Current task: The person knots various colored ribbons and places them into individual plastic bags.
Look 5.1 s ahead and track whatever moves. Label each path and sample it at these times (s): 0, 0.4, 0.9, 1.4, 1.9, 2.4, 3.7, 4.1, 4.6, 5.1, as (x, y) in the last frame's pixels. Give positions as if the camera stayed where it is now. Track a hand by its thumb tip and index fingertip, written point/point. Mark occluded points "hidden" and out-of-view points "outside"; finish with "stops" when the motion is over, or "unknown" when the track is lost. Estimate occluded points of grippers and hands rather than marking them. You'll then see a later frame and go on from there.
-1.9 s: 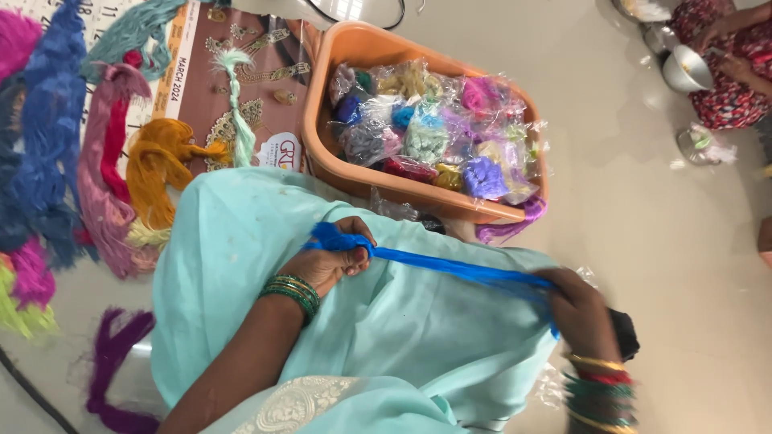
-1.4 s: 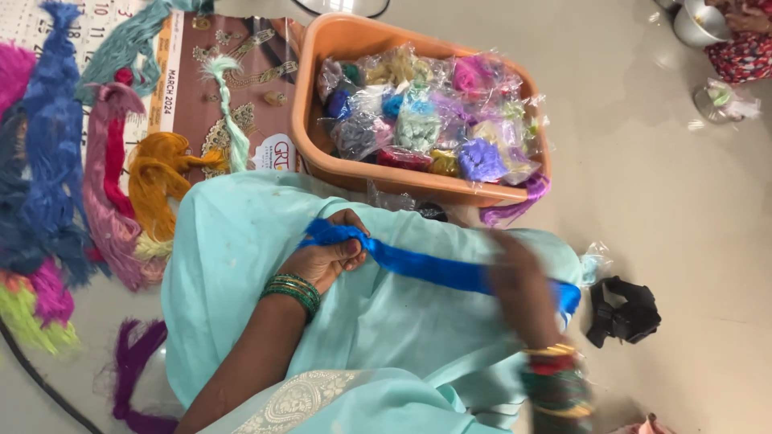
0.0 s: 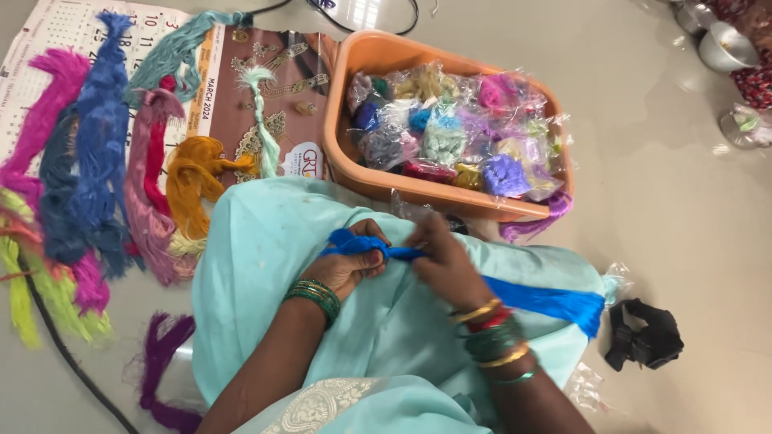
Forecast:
bright blue ribbon bundle: (492, 288) (486, 275) (507, 295) (472, 262) (466, 275) (454, 272) (479, 271) (461, 281) (466, 257) (471, 288)
right hand: (419, 263)/(417, 236) (640, 309)/(628, 292) (434, 263)/(430, 233) (596, 288)/(580, 261) (548, 265)/(547, 242) (505, 301)/(491, 286) (634, 315)/(647, 308) (482, 274)/(489, 235) (533, 279)/(521, 255) (608, 312)/(605, 280)

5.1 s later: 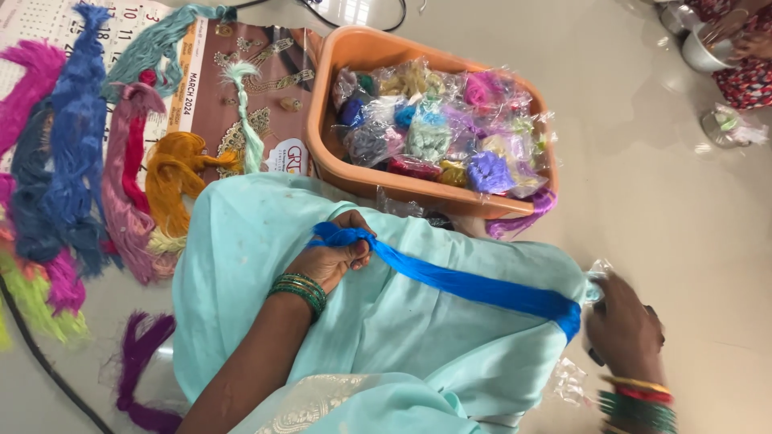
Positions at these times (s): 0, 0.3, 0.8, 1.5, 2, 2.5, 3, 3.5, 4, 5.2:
bright blue ribbon bundle: (456, 283) (491, 287) (472, 274) (472, 287) (469, 266) (456, 276) (445, 247) (458, 277) (413, 261) (405, 243)
right hand: (590, 308)/(588, 276) (393, 248)/(392, 225) (605, 310)/(593, 303) (388, 275)/(397, 221) (601, 289)/(591, 265) (573, 271)/(569, 245) (488, 260)/(470, 249) (625, 334)/(617, 303) (392, 276)/(390, 256) (421, 250)/(416, 235)

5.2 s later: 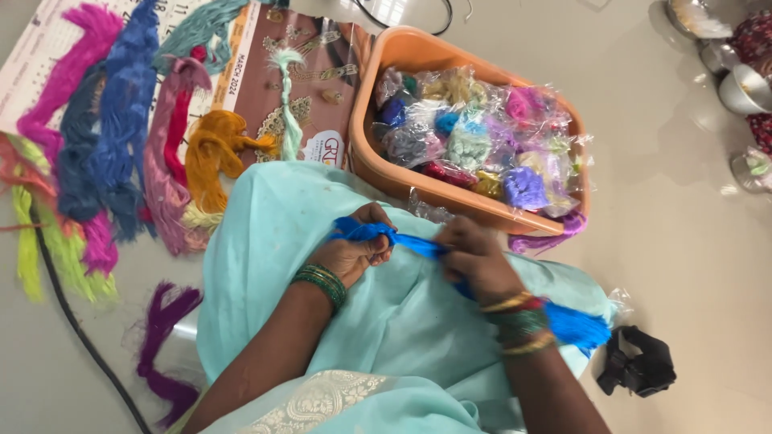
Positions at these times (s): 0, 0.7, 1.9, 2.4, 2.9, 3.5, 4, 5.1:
bright blue ribbon bundle: (434, 252) (474, 296) (477, 295) (450, 262) (478, 298) (486, 299) (495, 302) (492, 284)
left hand: (386, 242)/(384, 227) (396, 248)/(394, 236) (393, 248)/(388, 235) (391, 248)/(389, 237) (393, 253)/(389, 239) (390, 251)/(387, 237) (402, 262)/(398, 249) (401, 260)/(396, 247)
right hand: (448, 260)/(444, 245) (552, 290)/(566, 263) (602, 310)/(620, 282) (468, 272)/(459, 248) (627, 372)/(621, 352) (413, 260)/(408, 236) (635, 362)/(635, 336) (616, 328)/(607, 306)

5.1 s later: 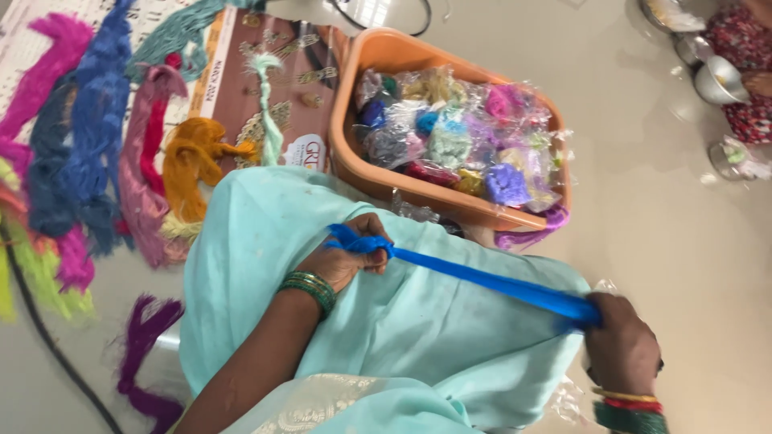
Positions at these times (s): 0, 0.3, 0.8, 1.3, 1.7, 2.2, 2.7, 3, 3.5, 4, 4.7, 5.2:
bright blue ribbon bundle: (478, 277) (471, 296) (477, 300) (477, 289) (474, 297) (427, 259) (478, 287) (475, 287) (454, 282) (480, 304) (468, 309) (477, 289)
left hand: (387, 257)/(383, 244) (383, 258)/(380, 246) (387, 263)/(385, 249) (388, 264)/(385, 253) (389, 263)/(383, 250) (389, 260)/(385, 247) (381, 254)/(377, 239) (384, 252)/(380, 237) (381, 251)/(381, 240) (380, 258)/(379, 242) (372, 246)/(370, 231) (389, 270)/(389, 255)
right hand: (597, 317)/(589, 295) (616, 376)/(612, 349) (408, 275)/(397, 233) (607, 331)/(596, 309) (614, 343)/(628, 308) (443, 262)/(423, 239) (624, 335)/(616, 312) (595, 293)/(607, 252) (434, 261)/(431, 245) (617, 354)/(602, 327) (371, 286)/(382, 223) (605, 320)/(597, 299)

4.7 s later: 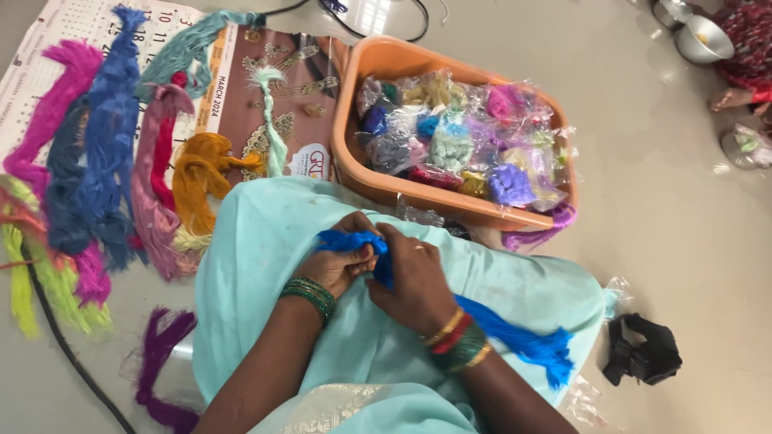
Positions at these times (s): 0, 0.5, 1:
bright blue ribbon bundle: (468, 309) (479, 288) (471, 297)
left hand: (371, 249)/(369, 234) (389, 272)/(389, 258) (391, 262)/(388, 251)
right hand: (371, 289)/(379, 226) (614, 316)/(605, 295) (500, 292)/(506, 254)

